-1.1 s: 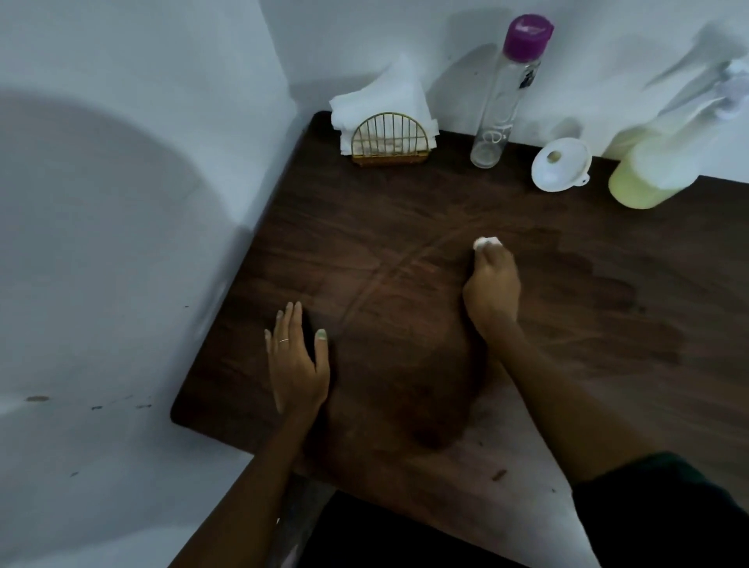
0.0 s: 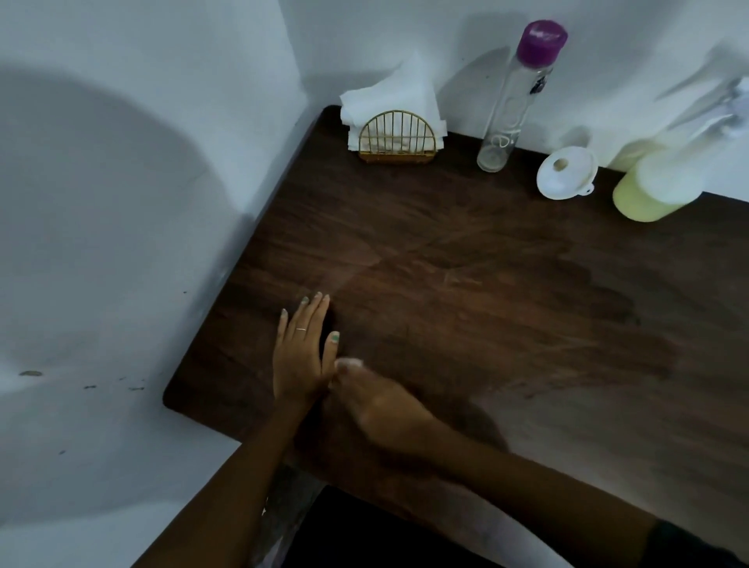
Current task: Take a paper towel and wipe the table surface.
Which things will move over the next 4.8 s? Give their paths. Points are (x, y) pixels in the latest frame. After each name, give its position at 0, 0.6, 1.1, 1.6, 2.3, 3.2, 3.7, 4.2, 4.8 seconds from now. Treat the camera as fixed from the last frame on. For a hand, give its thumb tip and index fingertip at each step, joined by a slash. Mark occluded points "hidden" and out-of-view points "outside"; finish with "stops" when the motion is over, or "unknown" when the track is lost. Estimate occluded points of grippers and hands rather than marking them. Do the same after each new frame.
crumpled white paper towel: (348, 365) (545, 253) (449, 330) (446, 360) (597, 337) (492, 411) (632, 435) (421, 490) outside
left hand: (333, 329)/(324, 298) (343, 331)/(335, 302) (358, 339)/(348, 307) (398, 341)/(380, 304) (423, 365)/(396, 325) (415, 405)/(392, 354) (406, 392)/(391, 354) (420, 379)/(407, 355) outside
right hand: (342, 391)/(326, 379) (536, 288)/(529, 253) (456, 348)/(438, 322) (450, 394)/(437, 360) (594, 368)/(578, 343) (491, 452)/(484, 414) (633, 473)/(625, 429) (418, 499)/(411, 495) outside

